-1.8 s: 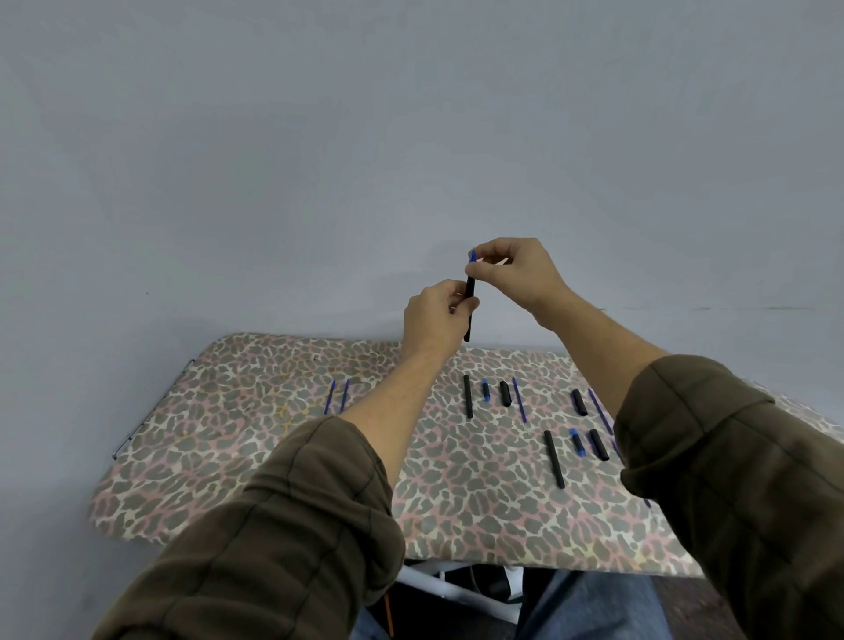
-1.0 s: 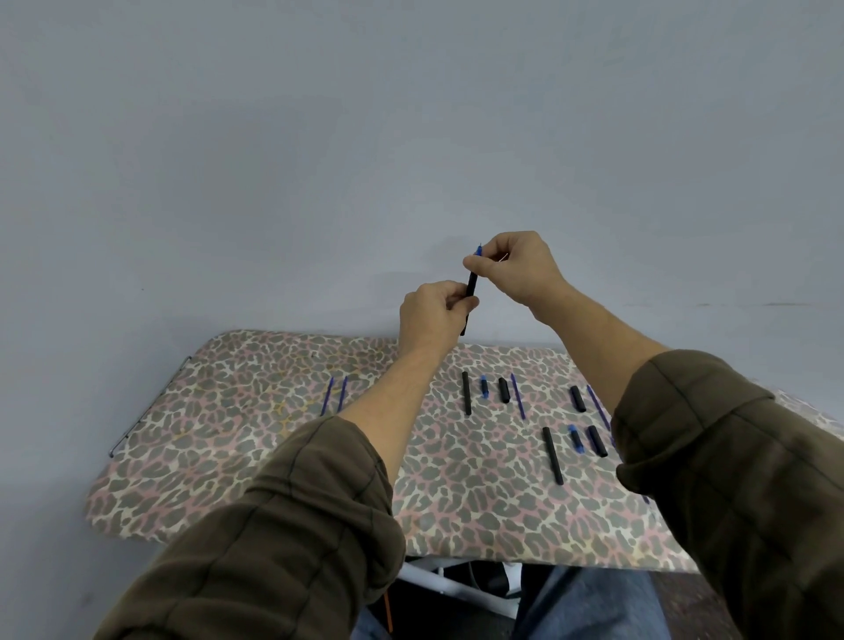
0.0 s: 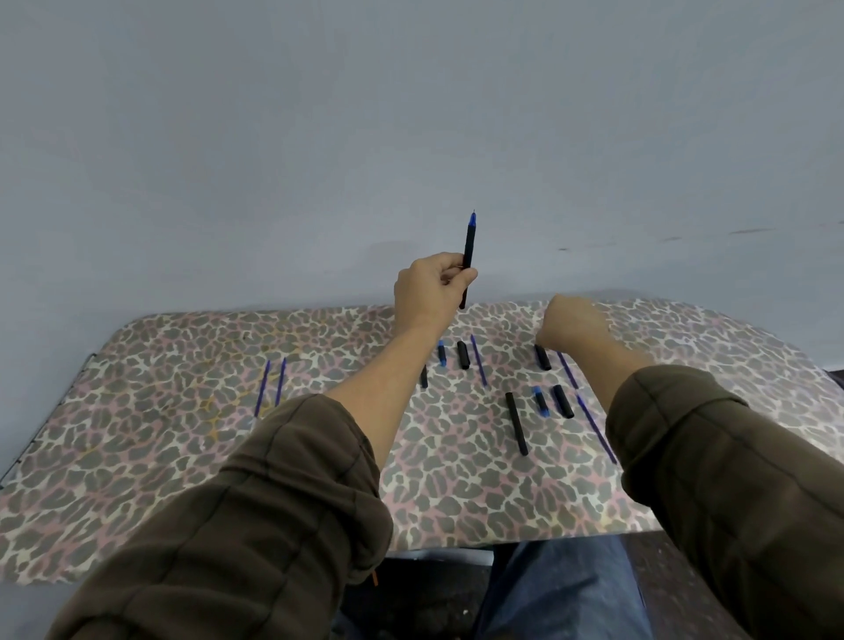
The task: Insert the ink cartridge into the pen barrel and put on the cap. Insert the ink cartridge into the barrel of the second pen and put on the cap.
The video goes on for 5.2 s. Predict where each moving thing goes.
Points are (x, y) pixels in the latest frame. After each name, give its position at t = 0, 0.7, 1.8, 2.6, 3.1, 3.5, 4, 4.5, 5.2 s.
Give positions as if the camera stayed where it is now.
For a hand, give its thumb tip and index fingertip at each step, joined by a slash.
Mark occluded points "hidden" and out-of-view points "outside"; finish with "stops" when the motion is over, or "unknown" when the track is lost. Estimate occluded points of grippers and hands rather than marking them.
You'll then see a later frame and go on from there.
black pen barrel: (467, 268) (456, 265) (430, 251) (420, 247) (379, 279) (383, 319) (378, 338) stops
black pen cap: (542, 356) (493, 223) (426, 186) (417, 184) (375, 228) (379, 281) (371, 306) stops
left hand: (471, 271)/(467, 262) (461, 266)/(449, 221) (433, 247)/(435, 242) (423, 239)/(424, 239) (388, 267)/(384, 269) (345, 301)/(353, 299) (332, 310)/(337, 304) (336, 304)/(341, 297) (403, 312)/(408, 304)
right hand: (554, 332)/(557, 334) (490, 216)/(488, 220) (421, 218)/(432, 161) (416, 225)/(420, 158) (390, 267)/(385, 267) (391, 303)/(393, 305) (381, 308)/(385, 314) (412, 291)/(413, 299) (464, 334)/(465, 340)

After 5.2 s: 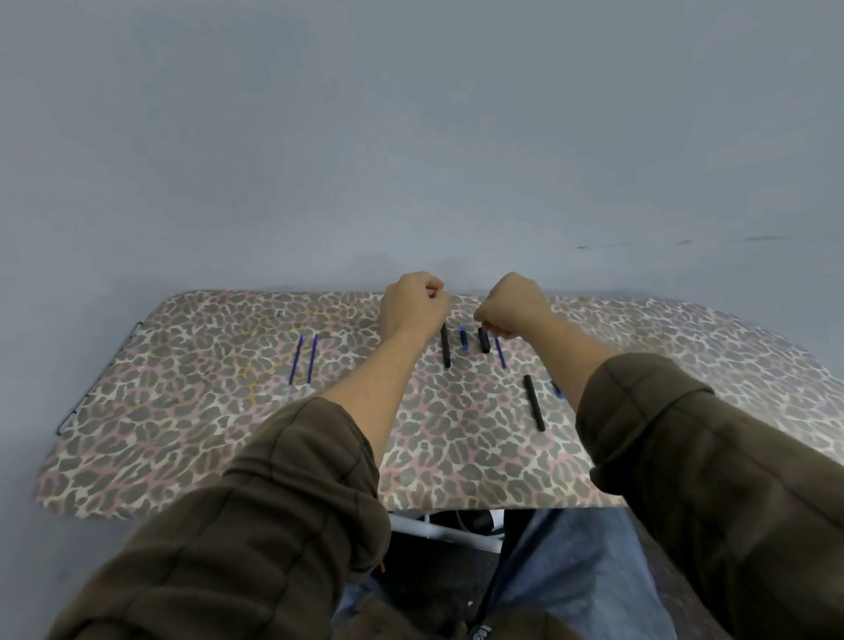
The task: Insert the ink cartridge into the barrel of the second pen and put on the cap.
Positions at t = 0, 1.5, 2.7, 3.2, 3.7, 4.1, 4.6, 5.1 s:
black pen barrel: (446, 346) (397, 259) (245, 274) (297, 272) (398, 263) (406, 263) (409, 264) (405, 272)
blue ink cartridge: (313, 359) (313, 359) (317, 364) (342, 265) (405, 171) (422, 174) (410, 213) (402, 233)
left hand: (435, 292)/(439, 286) (403, 244)/(403, 245) (247, 265)/(243, 260) (302, 263)/(300, 258) (402, 256)/(402, 253) (409, 253)/(411, 251) (413, 251)/(414, 246) (409, 262)/(405, 246)
right hand: (489, 317)/(491, 322) (401, 264)/(401, 274) (320, 347)/(326, 353) (351, 257)/(346, 250) (412, 172)/(410, 171) (426, 176)/(424, 175) (407, 211)/(407, 220) (472, 283)/(469, 293)

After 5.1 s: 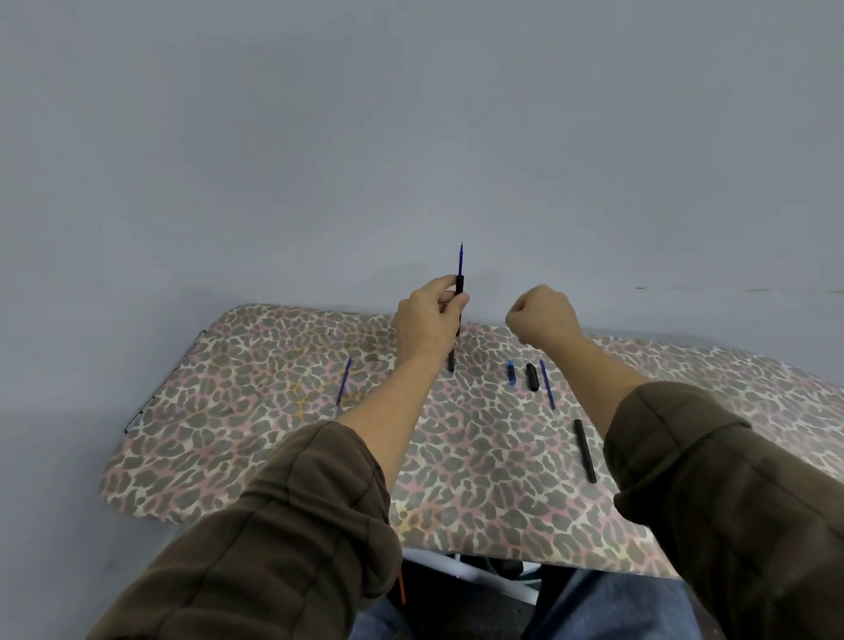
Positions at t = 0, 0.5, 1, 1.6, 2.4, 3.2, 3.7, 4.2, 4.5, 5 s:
black pen barrel: (459, 305) (455, 301) (471, 299) (483, 295) (480, 294) (486, 287) stops
blue ink cartridge: (460, 268) (456, 264) (477, 260) (495, 252) hidden hidden hidden hidden hidden hidden
blue-tipped pen grip section: (510, 373) (506, 306) (500, 209) (502, 211) (483, 243) (494, 236) stops
left hand: (464, 295)/(460, 279) (458, 293)/(452, 264) (474, 293)/(472, 260) (488, 287)/(487, 253) (484, 280)/(485, 273) (489, 277)/(488, 273) stops
right hand: (524, 320)/(520, 329) (514, 363)/(514, 362) (499, 208)/(498, 208) (502, 212)/(499, 209) (478, 247)/(482, 249) (492, 227)/(494, 228) (496, 231)/(492, 227) (493, 236)/(493, 238) stops

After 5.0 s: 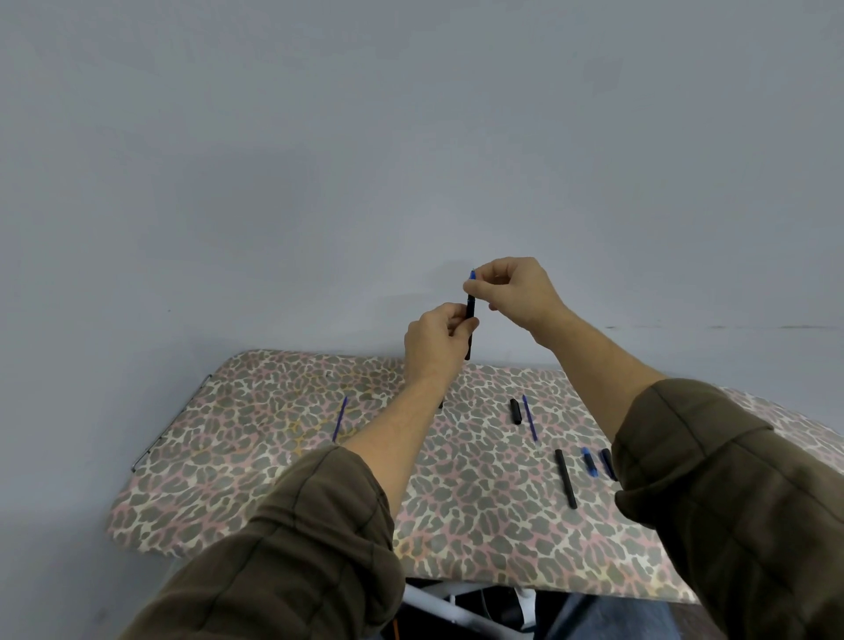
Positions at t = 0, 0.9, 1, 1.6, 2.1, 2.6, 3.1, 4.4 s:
black pen barrel: (470, 327) (470, 328) (469, 328) (470, 330) (470, 334) (472, 349) (471, 348) (477, 334)
blue-tipped pen grip section: (472, 285) (472, 286) (472, 286) (473, 288) (472, 295) (472, 313) (473, 314) hidden
black pen cap: (514, 412) (514, 412) (514, 412) (514, 412) (514, 412) (514, 412) (494, 362) (481, 286)
left hand: (472, 319)/(473, 315) (471, 320)/(471, 314) (471, 320)/(471, 314) (472, 323)/(472, 318) (472, 330)/(470, 321) (475, 344)/(465, 315) (474, 344)/(466, 317) (480, 323)/(484, 329)
right hand: (468, 284)/(471, 287) (469, 285)/(475, 289) (470, 281)/(473, 284) (473, 285)/(475, 294) (486, 281)/(484, 299) (521, 390)/(524, 390) (497, 352)/(496, 358) (475, 310)/(477, 260)

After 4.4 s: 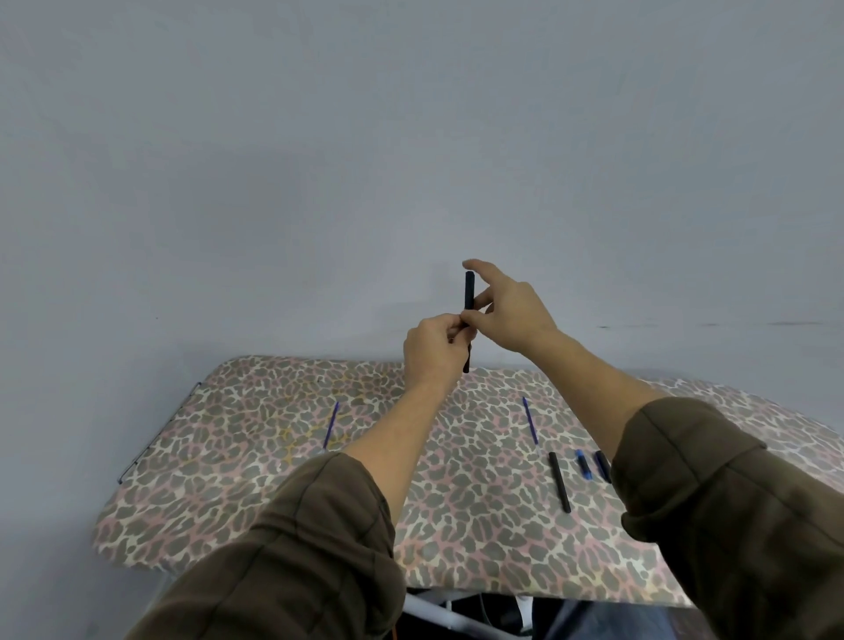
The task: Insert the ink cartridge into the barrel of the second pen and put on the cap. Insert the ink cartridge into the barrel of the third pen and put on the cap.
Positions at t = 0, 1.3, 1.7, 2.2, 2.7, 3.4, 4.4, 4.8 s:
black pen barrel: (467, 338) (465, 337) (473, 372) (457, 391) stops
black pen cap: (470, 289) (466, 294) (471, 334) (453, 363) stops
left hand: (470, 326)/(474, 332) (473, 338)/(467, 335) (449, 351)/(445, 366) (398, 347)/(404, 357) (400, 357)/(408, 369) (413, 355)/(420, 372) (515, 403)/(521, 421) (494, 404)/(502, 424)
right hand: (464, 313)/(466, 262) (470, 327)/(465, 327) (471, 358)/(472, 364) (462, 377)/(467, 376) (456, 378)/(462, 380) (479, 363)/(487, 374) (573, 446)/(580, 460) (557, 463)/(562, 465)

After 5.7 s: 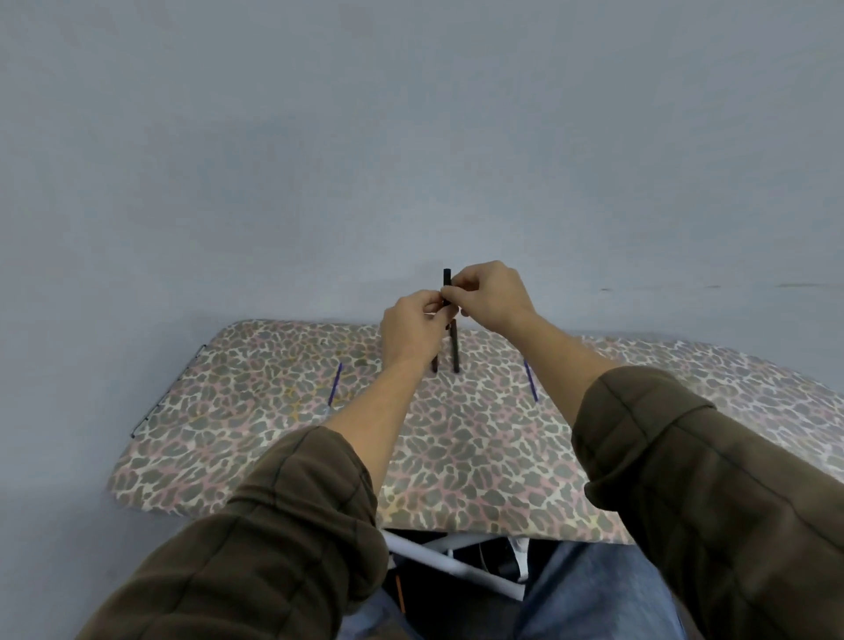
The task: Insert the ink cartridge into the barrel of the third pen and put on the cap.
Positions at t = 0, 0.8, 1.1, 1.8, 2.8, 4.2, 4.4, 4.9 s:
black pen barrel: (447, 297) (284, 313) (277, 316) (321, 308) (391, 288) (537, 316) (530, 313) (513, 305)
blue ink cartridge: (335, 383) (335, 383) (331, 390) (354, 264) (395, 256) (541, 283) (534, 280) (513, 269)
blue-tipped pen grip section: hidden hidden hidden hidden hidden (581, 422) (582, 422) (543, 337)
left hand: (449, 302)/(444, 298) (293, 315)/(292, 311) (287, 317)/(283, 313) (333, 312)/(333, 307) (404, 286)/(405, 289) (540, 320)/(536, 312) (534, 319)/(530, 310) (518, 307)/(506, 270)
right hand: (441, 289)/(444, 297) (345, 339)/(347, 350) (332, 376)/(336, 378) (360, 260)/(359, 266) (397, 251)/(399, 253) (584, 423)/(588, 403) (586, 422)/(587, 405) (550, 337)/(553, 344)

